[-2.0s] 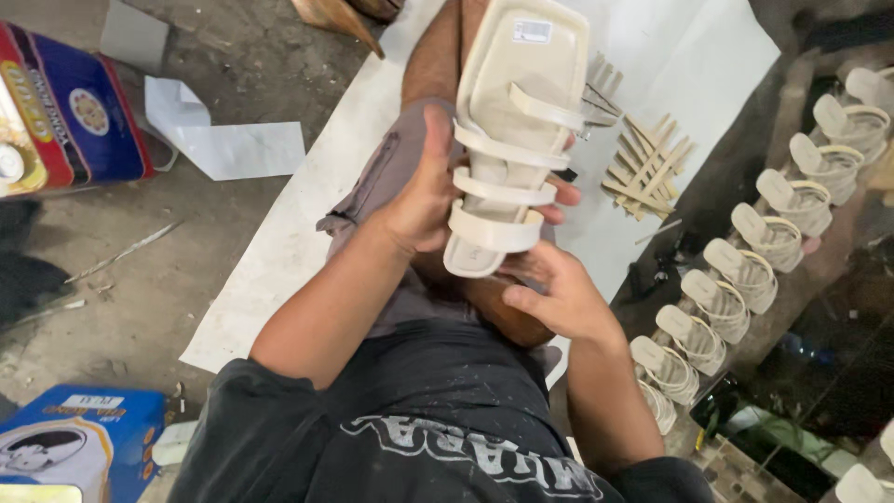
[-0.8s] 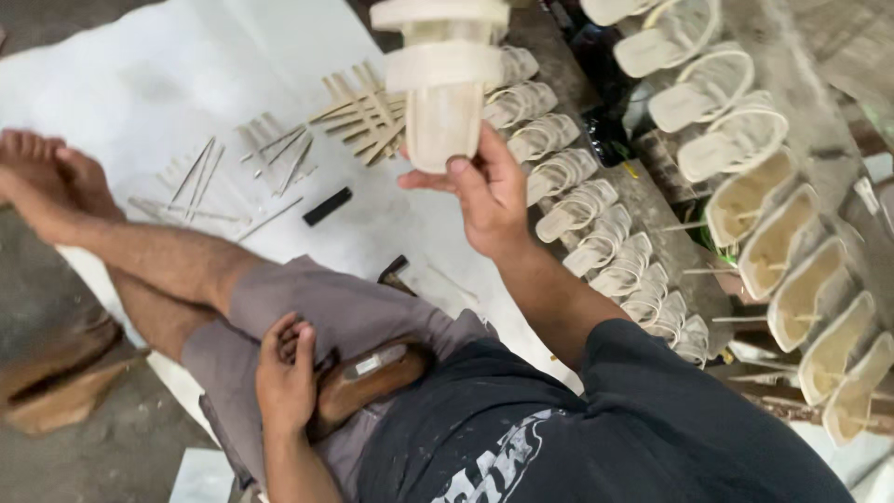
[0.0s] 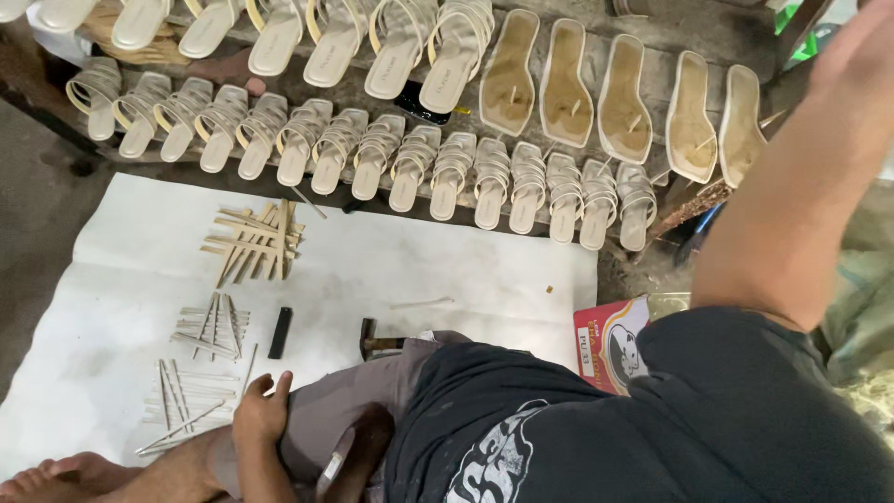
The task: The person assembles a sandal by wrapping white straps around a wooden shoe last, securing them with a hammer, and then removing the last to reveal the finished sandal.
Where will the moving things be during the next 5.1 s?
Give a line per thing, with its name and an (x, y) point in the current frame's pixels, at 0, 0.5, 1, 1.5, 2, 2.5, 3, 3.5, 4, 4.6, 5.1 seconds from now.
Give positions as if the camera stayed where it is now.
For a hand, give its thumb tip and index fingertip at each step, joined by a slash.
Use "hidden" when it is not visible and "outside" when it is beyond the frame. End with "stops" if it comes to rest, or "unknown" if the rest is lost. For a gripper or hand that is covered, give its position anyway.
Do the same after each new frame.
dark wooden shoe last: (356, 454) (356, 454) (356, 454) (347, 482) (323, 445) (340, 426) (363, 429) (341, 449) outside outside outside
cream sandal sole with toe strap: hidden hidden hidden outside outside (265, 491) (262, 477) (227, 431) (279, 490) (283, 491) (265, 488)
wide white strap: hidden hidden hidden hidden hidden hidden hidden hidden hidden (387, 182) (407, 233)
left hand: (288, 369)/(262, 364) (291, 369)/(269, 367) (230, 396)/(195, 394) outside outside/(238, 475) outside/(271, 432) outside/(309, 422) outside/(328, 458) outside outside outside

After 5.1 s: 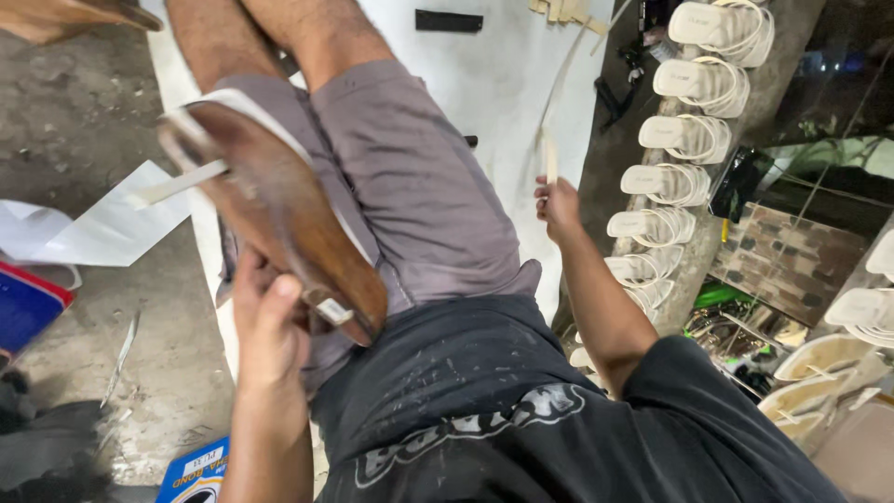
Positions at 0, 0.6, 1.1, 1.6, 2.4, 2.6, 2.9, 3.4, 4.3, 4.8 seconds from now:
dark wooden shoe last: (279, 217) (522, 272) (521, 306) (470, 276) (377, 244) (397, 244) (396, 243) (366, 253) (378, 323) (432, 267)
cream sandal sole with toe strap: (310, 175) (529, 149) (586, 171) (469, 133) (302, 179) (323, 172) (324, 180) (399, 210) (389, 250) (400, 156)
wide white strap: (549, 156) (474, 122) (490, 107) (408, 119) (578, 161) (409, 284) (410, 295) (376, 306) (380, 410) (397, 355)
wide white strap: (566, 70) hidden hidden (528, 115) stops
left hand: (285, 283)/(281, 226) (497, 337)/(504, 240) (472, 416)/(487, 269) (458, 369)/(438, 247) (403, 302)/(379, 242) (421, 323)/(388, 251) (385, 294)/(388, 247) (319, 322)/(367, 254) (355, 380)/(408, 306) (428, 344)/(411, 264)
right hand: (544, 182)/(534, 177) (485, 300)/(477, 263) (455, 111)/(446, 80) (458, 156)/(443, 138) (623, 188)/(612, 173) (496, 267)/(486, 250) (489, 273)/(472, 261) (454, 274)/(452, 276) (468, 332)/(443, 297) (508, 222)/(451, 180)

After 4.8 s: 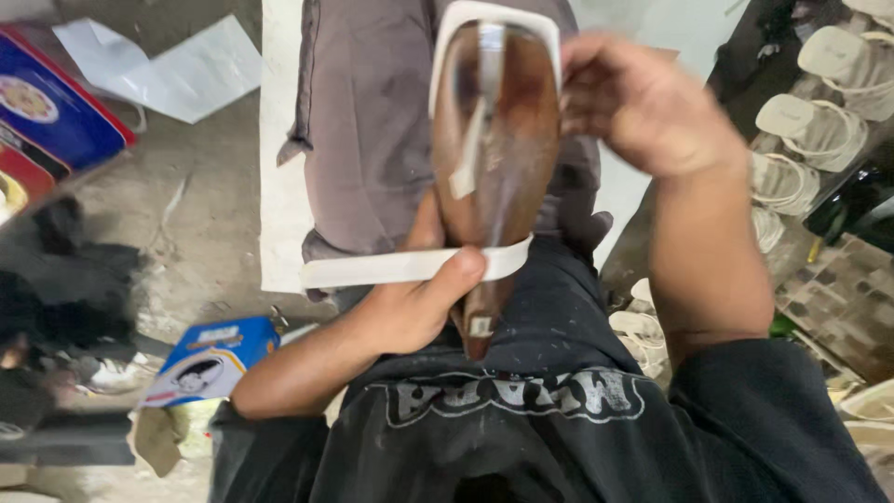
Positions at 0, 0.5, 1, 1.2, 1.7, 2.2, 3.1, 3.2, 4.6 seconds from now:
dark wooden shoe last: (492, 175) (532, 204) (598, 207) (601, 283) (531, 215) (475, 198) (462, 299) (466, 311) (480, 193)
cream sandal sole with toe strap: (496, 17) (504, 128) (567, 156) (600, 209) (513, 119) (465, 25) (438, 206) (436, 240) (474, 33)
wide white strap: (426, 265) (535, 232) (554, 265) (580, 313) (517, 298) (473, 297) (472, 381) (472, 395) (482, 282)
left hand: (471, 259)/(461, 170) (492, 224)/(475, 221) (478, 241)/(487, 253) (510, 284)/(501, 266) (537, 250)/(512, 118) (482, 201)/(442, 87) (452, 296)/(449, 209) (460, 333)/(471, 247) (467, 141)/(433, 79)
right hand: (608, 135)/(541, 74) (602, 20)/(580, 24) outside/(664, 14) (809, 162)/(749, 146) (629, 100)/(624, 55) (578, 198)/(623, 163) (564, 251)/(557, 235) (561, 265)/(556, 251) (485, 91)/(460, 69)

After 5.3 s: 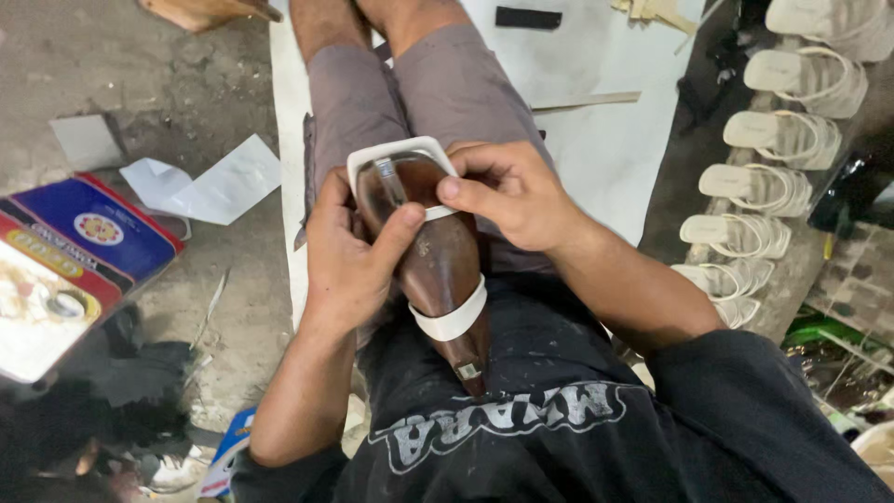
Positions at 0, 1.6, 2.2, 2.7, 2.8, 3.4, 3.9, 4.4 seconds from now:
dark wooden shoe last: (433, 265) (413, 193) (410, 204) (419, 192) (418, 189) (443, 192) (461, 185) (478, 173)
cream sandal sole with toe strap: (398, 149) (402, 130) (392, 145) (410, 121) (408, 117) (452, 75) (447, 56) (446, 45)
wide white strap: (450, 321) (421, 213) (422, 227) (431, 221) (430, 219) (458, 243) (479, 239) (492, 234)
thin white strap: hidden hidden hidden outside outside (544, 22) (571, 44) (645, 34)
thin white strap: hidden hidden hidden hidden hidden (538, 139) (534, 87) (531, 31)
left hand: (419, 209)/(388, 178) (386, 172)/(393, 185) (391, 189)/(392, 195) (405, 179)/(403, 175) (402, 174)/(404, 170) (428, 181)/(418, 148) (450, 189)/(433, 150) (480, 183)/(446, 124)
right hand: (449, 185)/(439, 190) (524, 15)/(535, 21) unknown

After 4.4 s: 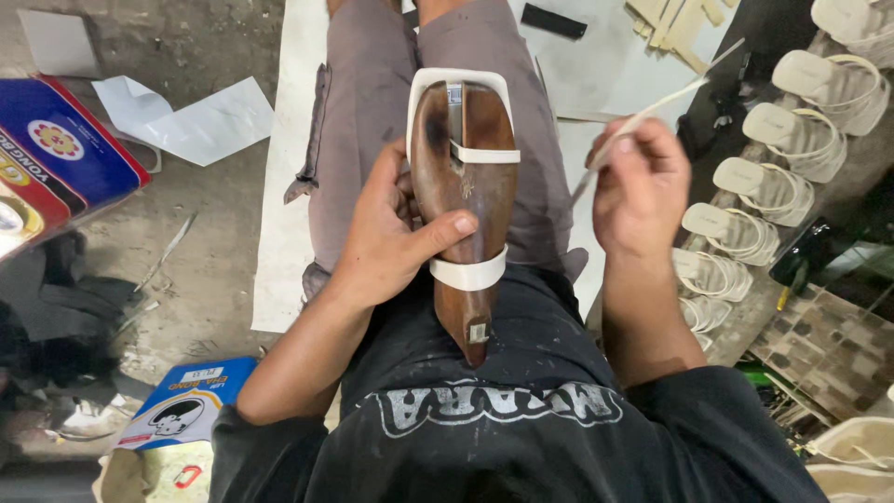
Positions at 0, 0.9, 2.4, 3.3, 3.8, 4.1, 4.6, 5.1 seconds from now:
dark wooden shoe last: (467, 210) (459, 242) (486, 244) (526, 261) (507, 269) (464, 212) (426, 223) (436, 227)
cream sandal sole with toe strap: (460, 78) (439, 103) (461, 136) (507, 211) (485, 202) (436, 88) (403, 102) (415, 108)
wide white strap: (469, 272) (460, 303) (481, 303) (526, 290) (496, 307) (454, 286) (438, 298) (448, 302)
thin white strap: (647, 112) (474, 222) (484, 224) (522, 214) (509, 230) (450, 196) (367, 291) (469, 234)
left hand: (468, 222)/(444, 153) (456, 213)/(430, 169) (447, 226)/(444, 176) (454, 204)/(471, 201) (454, 210)/(528, 161) (468, 233)/(455, 147) (439, 233)/(402, 154) (454, 249)/(418, 166)
right hand: (614, 148)/(615, 137) (515, 235)/(546, 180) (540, 223)/(531, 123) (577, 215)/(552, 130) (551, 238)/(546, 132) (503, 221)/(509, 142) (458, 296)/(479, 217) (512, 253)/(527, 227)

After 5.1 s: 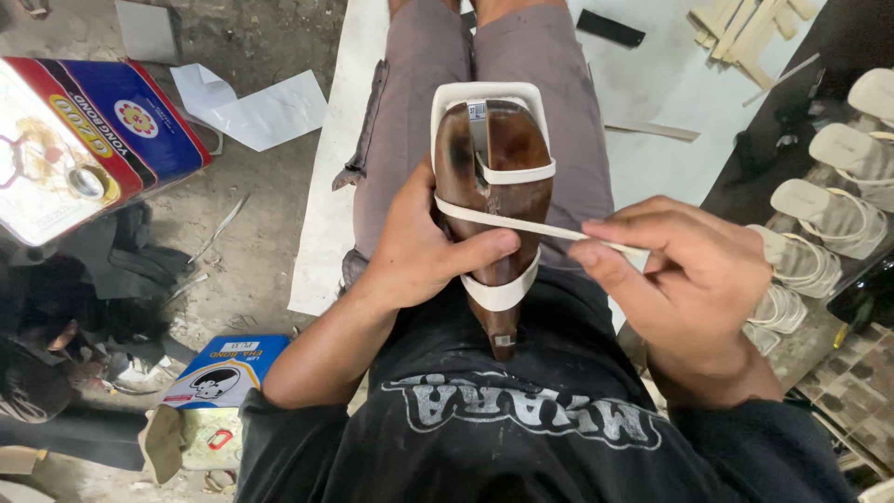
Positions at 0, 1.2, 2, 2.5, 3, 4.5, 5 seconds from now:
dark wooden shoe last: (493, 217) hidden (432, 182) (450, 137) (463, 128) (478, 166) (494, 162)
cream sandal sole with toe strap: (483, 92) (474, 349) (461, 73) (476, 46) (477, 44) (477, 93) (489, 86)
wide white strap: (499, 293) (486, 239) (443, 213) (458, 174) (477, 168) (489, 192) (502, 187)
thin white strap: (528, 226) (532, 307) (438, 147) (454, 108) (466, 109) (478, 149) (491, 143)
left hand: (511, 241)/(478, 152) (470, 366)/(466, 337) (420, 166)/(422, 139) (434, 125)/(445, 112) (455, 114)/(455, 117) (456, 156)/(469, 162) (469, 151)/(485, 157)
right hand: (575, 251)/(593, 225) (552, 326)/(547, 297) (657, 74)/(645, 80) (621, 177)/(621, 183) (605, 195)/(610, 196) (563, 71)/(563, 45) (541, 31)/(544, 23)

